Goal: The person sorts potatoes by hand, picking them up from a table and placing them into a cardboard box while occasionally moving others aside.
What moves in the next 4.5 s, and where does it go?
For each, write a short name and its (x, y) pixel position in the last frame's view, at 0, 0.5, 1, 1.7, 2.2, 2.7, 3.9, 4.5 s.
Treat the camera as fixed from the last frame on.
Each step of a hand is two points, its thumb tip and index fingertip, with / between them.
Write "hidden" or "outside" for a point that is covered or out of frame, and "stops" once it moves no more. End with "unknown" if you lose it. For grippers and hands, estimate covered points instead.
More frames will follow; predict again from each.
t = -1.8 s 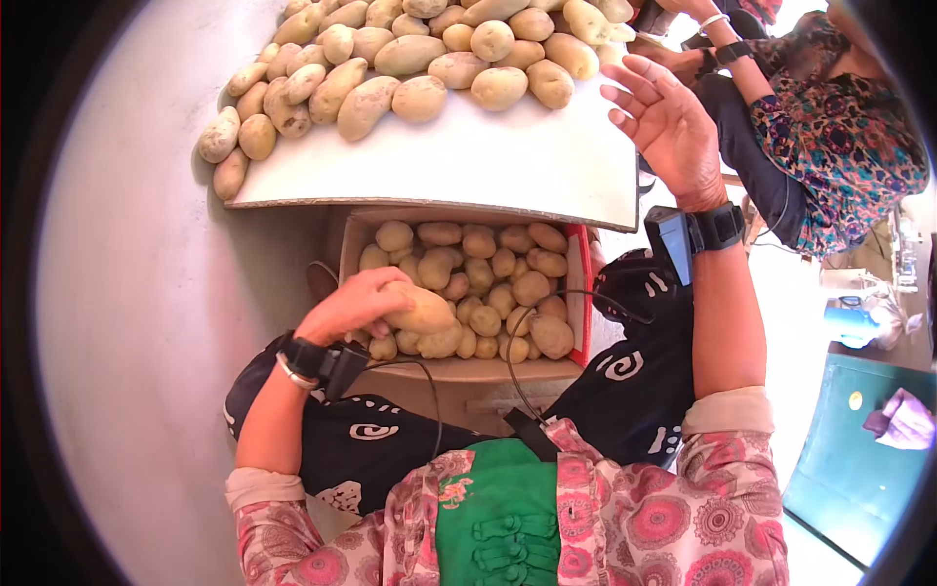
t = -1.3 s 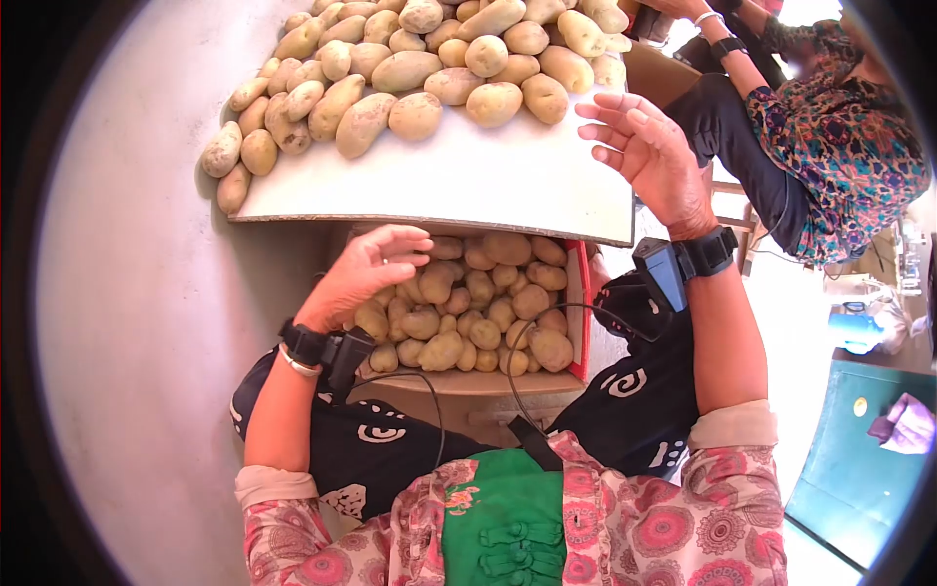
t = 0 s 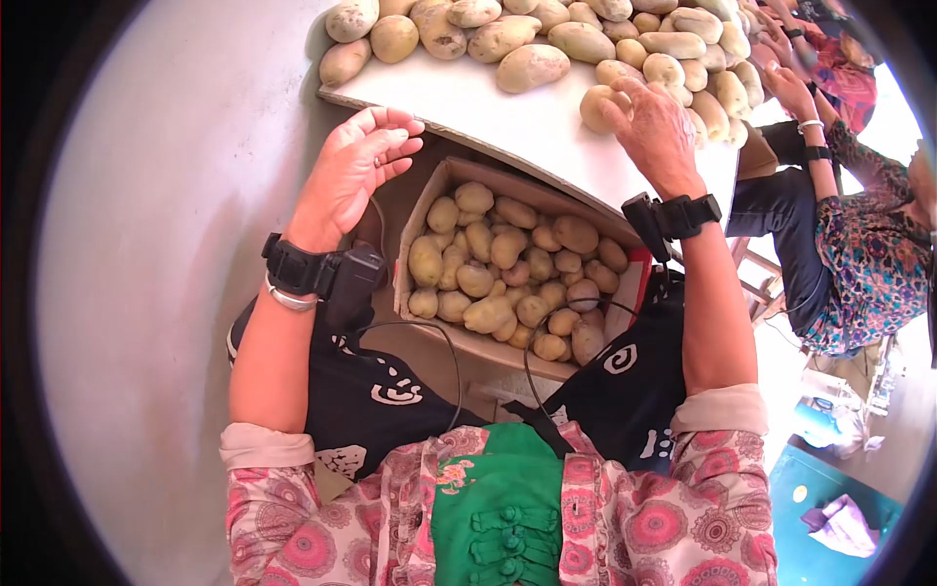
round yellow potato: (603, 108) (592, 164) hidden hidden hidden hidden hidden hidden
large long pinkish potato: (533, 67) (533, 67) (533, 67) (527, 55) (552, 96) (589, 170) (613, 312) hidden
left hand: (398, 128)/(406, 118) (408, 109)/(415, 102) (329, 60)/(322, 50) (305, 63)/(306, 51) (314, 57)/(317, 43) (349, 53)/(356, 39) (359, 75)/(364, 63) (368, 79)/(371, 67)
right hand: (608, 103)/(621, 87) (595, 186)/(585, 140) (593, 174)/(583, 127) (522, 53)/(538, 21) (544, 94)/(562, 62) (602, 197)/(595, 151) (623, 315)/(616, 294) (659, 171)/(657, 159)

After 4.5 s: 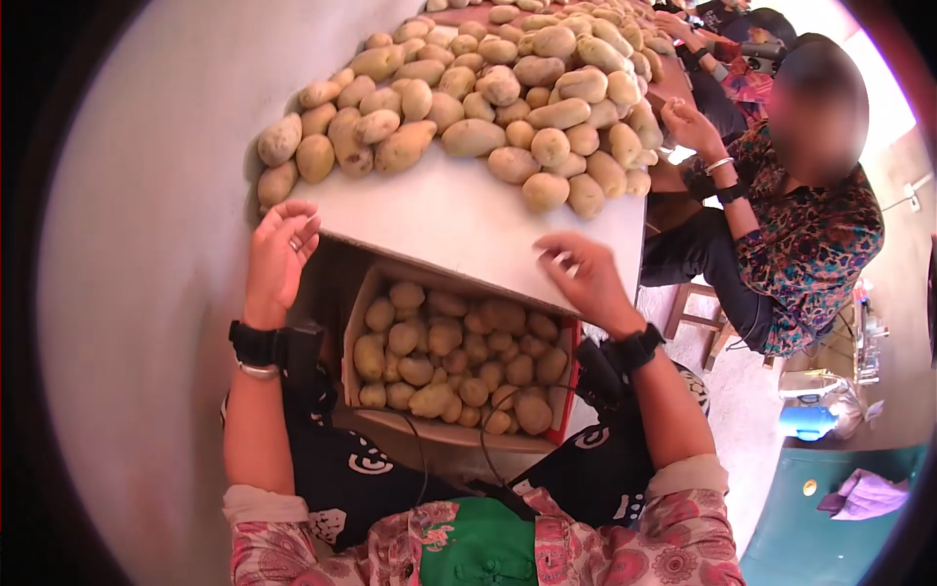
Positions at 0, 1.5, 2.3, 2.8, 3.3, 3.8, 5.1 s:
oval tan potato: (586, 195) (586, 195) (584, 179) (582, 202) (578, 224) (518, 294) hidden
plump yellow potato: (545, 192) (545, 192) (545, 192) (545, 192) (545, 192) (545, 192) (547, 218)
left hand: (299, 217)/(301, 206) (360, 196)/(360, 184) (337, 188)/(336, 175) (335, 189)/(337, 179) (345, 187)/(350, 179) (346, 189)/(350, 182) (339, 196)/(342, 185)
right hand: (545, 258)/(543, 247) (481, 301)/(468, 283) (579, 195)/(584, 164) (584, 215)/(589, 183) (575, 236)/(571, 203) (534, 307)/(505, 271) (558, 215)/(569, 186)

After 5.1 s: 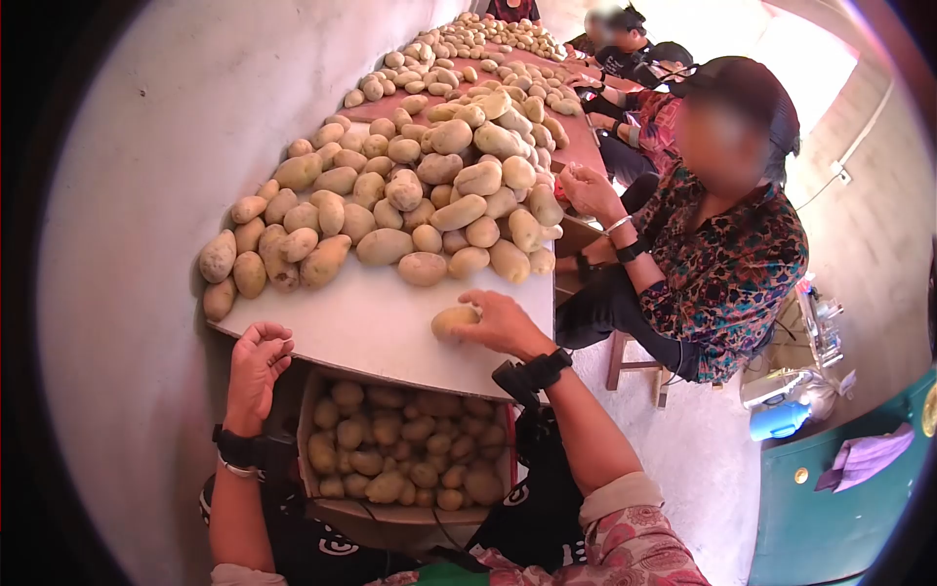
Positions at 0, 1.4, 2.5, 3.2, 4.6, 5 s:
plump yellow potato: (455, 322) (488, 316) (441, 356) (451, 351) (524, 374) (490, 349)
left hand: (276, 340)/(276, 330) (270, 345)/(269, 334) (280, 342)/(280, 331) (277, 350)/(277, 340) (281, 355)/(283, 344) (295, 349)/(297, 338)
right hand: (457, 327)/(467, 296) (469, 326)/(483, 294) (418, 368)/(421, 339) (420, 353)/(427, 320) (520, 342)/(523, 333) (468, 294)/(475, 271)

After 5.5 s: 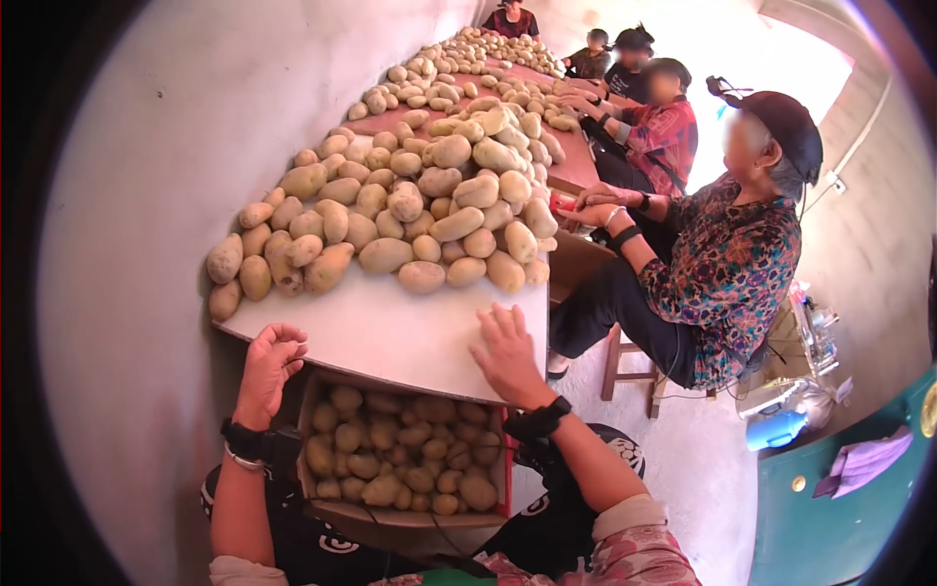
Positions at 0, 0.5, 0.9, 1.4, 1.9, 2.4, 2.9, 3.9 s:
plump yellow potato: (498, 346) (461, 340) (447, 336) (494, 324) (445, 333) (476, 317) (473, 356) (466, 295)
left hand: (290, 342)/(292, 331) (245, 317)/(256, 310) (243, 316)/(257, 308) (250, 316)/(272, 310) (261, 313)/(284, 313) (254, 313)/(280, 313) (253, 307)/(279, 310) (254, 302)/(282, 307)
right hand: (468, 351)/(479, 314) (443, 331)/(441, 299) (425, 344)/(421, 320) (467, 312)/(477, 298) (431, 334)/(429, 321) (460, 315)/(471, 295) (468, 321)/(475, 306) (480, 287)/(484, 286)

